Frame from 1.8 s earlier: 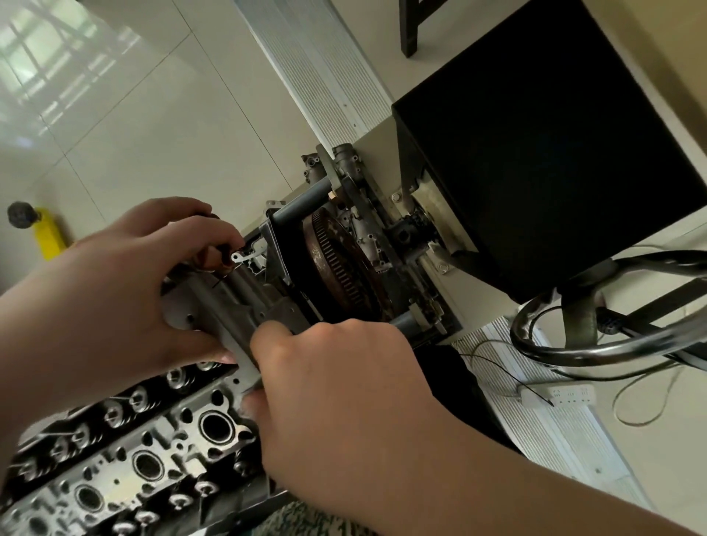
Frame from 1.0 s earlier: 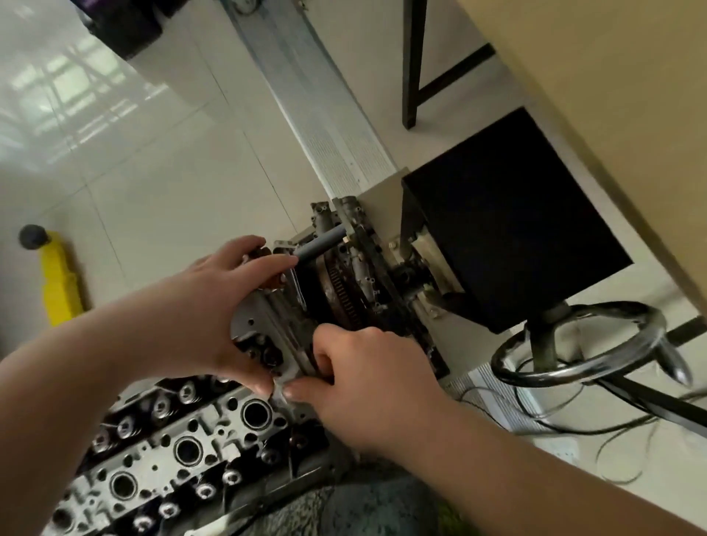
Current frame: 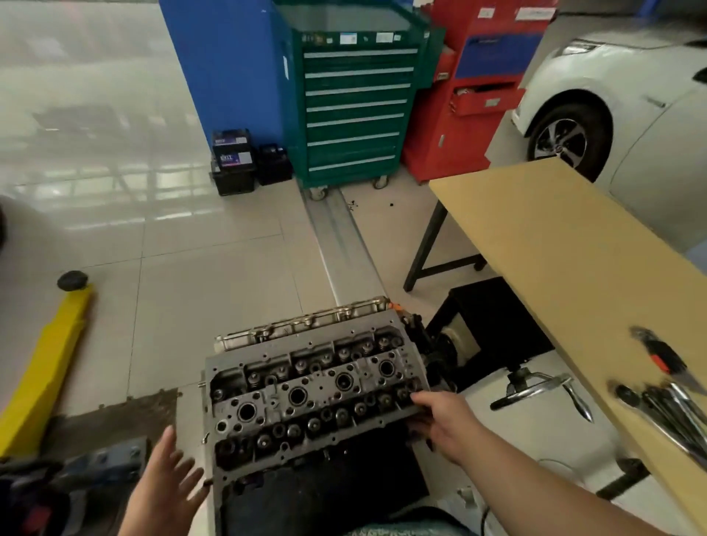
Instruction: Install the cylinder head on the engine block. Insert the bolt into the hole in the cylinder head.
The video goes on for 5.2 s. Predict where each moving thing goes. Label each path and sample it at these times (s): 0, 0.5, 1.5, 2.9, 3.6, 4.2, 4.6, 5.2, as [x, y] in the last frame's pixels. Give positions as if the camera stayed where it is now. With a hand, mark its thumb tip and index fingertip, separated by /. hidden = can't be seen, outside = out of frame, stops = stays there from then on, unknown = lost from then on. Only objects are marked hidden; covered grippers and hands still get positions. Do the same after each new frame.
bunch of long dark bolts: [672, 418] [672, 418] [672, 418] [672, 418] [674, 408] [660, 399] [652, 395] [660, 393]
left hand: [180, 425]/[195, 444] [233, 476]/[239, 460] [231, 472]/[238, 468] [468, 306]/[465, 297] [676, 421]/[673, 424] [659, 431]/[664, 433] [658, 424]/[667, 426] [658, 421]/[665, 420]
right hand: [411, 404]/[407, 400] [414, 406]/[406, 388] [415, 406]/[397, 397] [593, 422]/[586, 412] [686, 420]/[685, 423] [656, 411]/[664, 390] [655, 412]/[661, 393] [656, 400]/[666, 396]

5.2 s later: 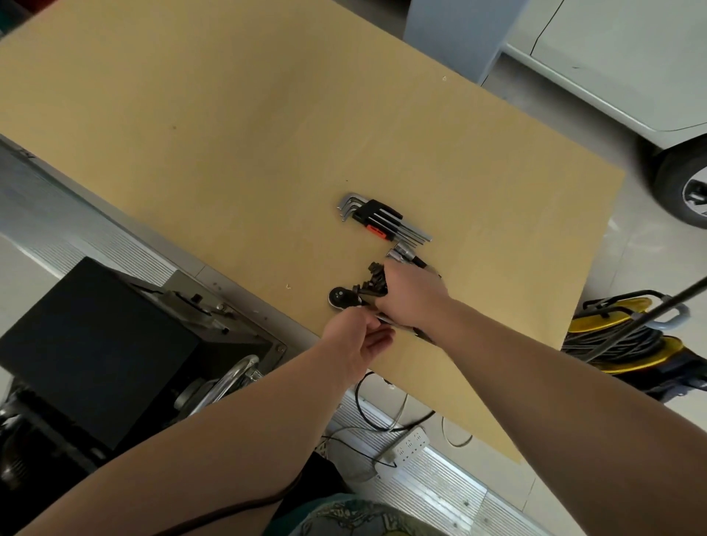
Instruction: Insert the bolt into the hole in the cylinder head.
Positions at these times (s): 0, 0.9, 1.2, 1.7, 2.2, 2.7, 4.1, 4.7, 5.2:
bunch of long dark bolts: [377, 284] outside hidden hidden hidden hidden hidden hidden outside
left hand: [374, 333]/[384, 321] outside outside unknown
right hand: [375, 295]/[385, 282] outside unknown

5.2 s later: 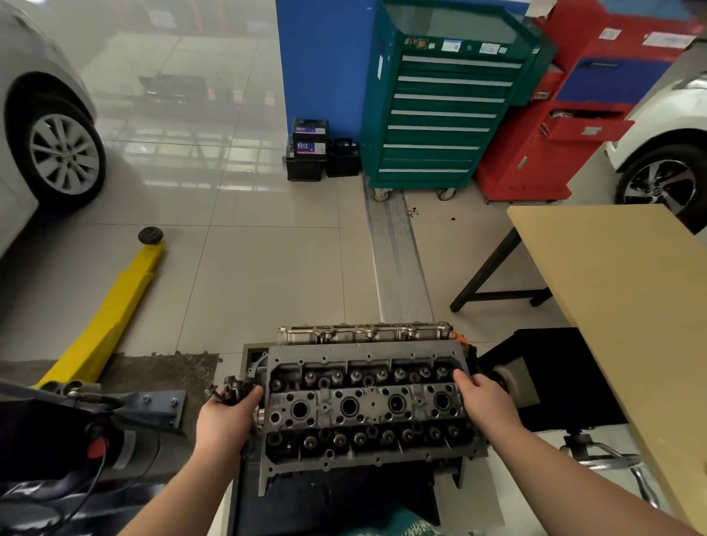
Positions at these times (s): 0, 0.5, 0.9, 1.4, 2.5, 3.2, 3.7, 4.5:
bunch of long dark bolts: [231, 392] [235, 403] [228, 445] [227, 459] [201, 476] [327, 414] [273, 412] [265, 407]
long dark head bolt: hidden hidden hidden hidden hidden [351, 400] [386, 368] [374, 382]
left hand: [259, 386]/[255, 397] [269, 407]/[264, 416] [256, 475]/[256, 480] [256, 468]/[257, 475] [230, 454]/[227, 464] [361, 404]/[365, 397] [293, 404]/[299, 375] [284, 389]/[289, 371]
right hand: [456, 368]/[458, 385] [456, 368]/[462, 390] [409, 373]/[403, 370] [409, 371]/[408, 375] [413, 372]/[422, 366] [346, 370]/[342, 375] [389, 361]/[382, 348] [383, 382]/[373, 372]

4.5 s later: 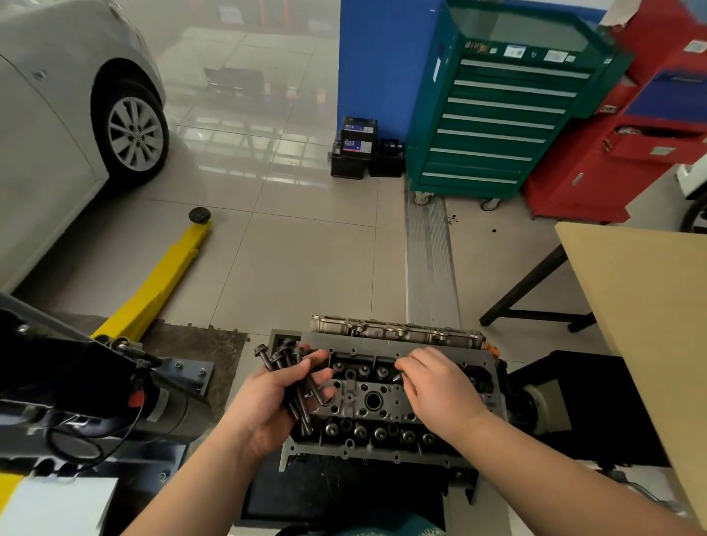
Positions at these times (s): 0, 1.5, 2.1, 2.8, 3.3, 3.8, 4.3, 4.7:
bunch of long dark bolts: [293, 381] [301, 397] [263, 387] [255, 388] [250, 387] [249, 379] [239, 384] [255, 395]
long dark head bolt: hidden [326, 390] [356, 360] [363, 360] [363, 360] [355, 370] hidden hidden
left hand: [312, 367]/[318, 352] [327, 388]/[341, 373] [273, 375]/[283, 357] [268, 377]/[278, 359] [263, 377]/[274, 358] [264, 373]/[277, 354] [252, 376]/[266, 357] [273, 391]/[288, 372]
right hand: [406, 377]/[398, 366] [332, 348]/[328, 353] [361, 351]/[353, 341] [360, 361]/[351, 349] [361, 362]/[353, 348] [346, 366]/[351, 358] [349, 364]/[354, 366] [300, 350]/[306, 357]

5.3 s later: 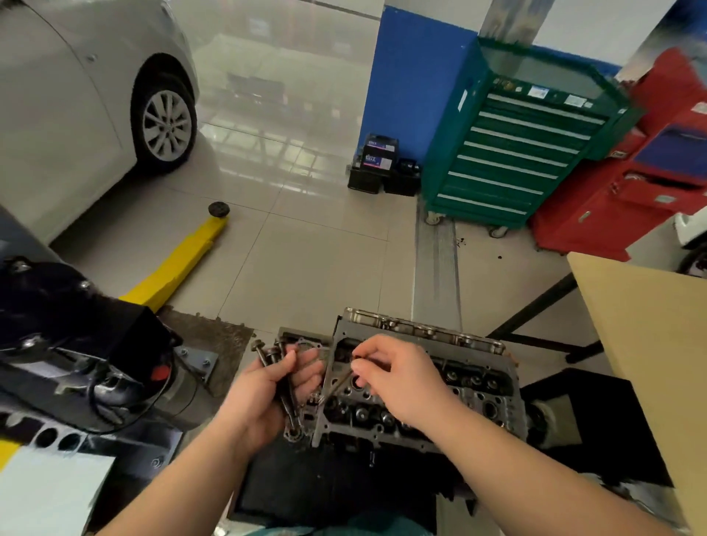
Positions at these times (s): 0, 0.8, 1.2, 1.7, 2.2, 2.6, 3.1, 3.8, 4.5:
bunch of long dark bolts: [281, 381] [267, 410] [265, 410] [293, 418] [301, 385] [323, 386] [318, 379] [370, 413] [380, 374]
long dark head bolt: [340, 381] [349, 393] [344, 399] hidden hidden hidden hidden hidden hidden
long dark head bolt: hidden hidden hidden hidden hidden hidden hidden [393, 408] [456, 419]
left hand: [297, 359]/[301, 350] [272, 388]/[280, 373] [272, 389]/[279, 374] [317, 396]/[324, 392] [307, 358]/[317, 359] [333, 359]/[338, 357] [328, 355]/[337, 348] [387, 410]/[390, 418] [385, 344]/[393, 349]
right hand: [353, 362]/[350, 354] [342, 394]/[338, 383] [337, 398]/[333, 388] [332, 370]/[324, 357] [411, 395]/[414, 389] [402, 418]/[403, 412] [382, 415]/[384, 408] [392, 390]/[388, 396] [464, 423]/[458, 407]

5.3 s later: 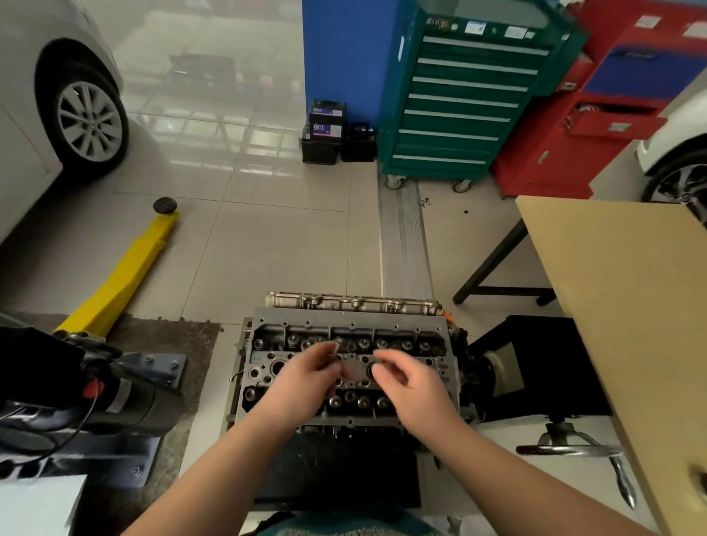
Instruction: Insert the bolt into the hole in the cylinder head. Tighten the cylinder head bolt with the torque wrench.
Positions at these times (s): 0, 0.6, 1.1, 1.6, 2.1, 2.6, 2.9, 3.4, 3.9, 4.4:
long dark head bolt: [356, 357] [441, 387] [408, 398] hidden hidden hidden hidden hidden hidden hidden
ratchet wrench with black handle: outside outside outside outside outside outside outside outside outside [503, 413]
socket bit and extension bar: hidden outside outside outside outside outside outside outside outside [573, 353]
left hand: [337, 362]/[343, 349] [356, 393]/[347, 330] [351, 394]/[348, 334] [355, 391]/[348, 333] [472, 393]/[480, 375] outside outside outside/[698, 500] outside [512, 333]/[512, 302]
right hand: [374, 367]/[371, 351] [437, 390]/[435, 382] [402, 398]/[400, 387] [396, 397]/[394, 378] [516, 444]/[506, 434] outside outside outside outside [568, 367]/[545, 344]

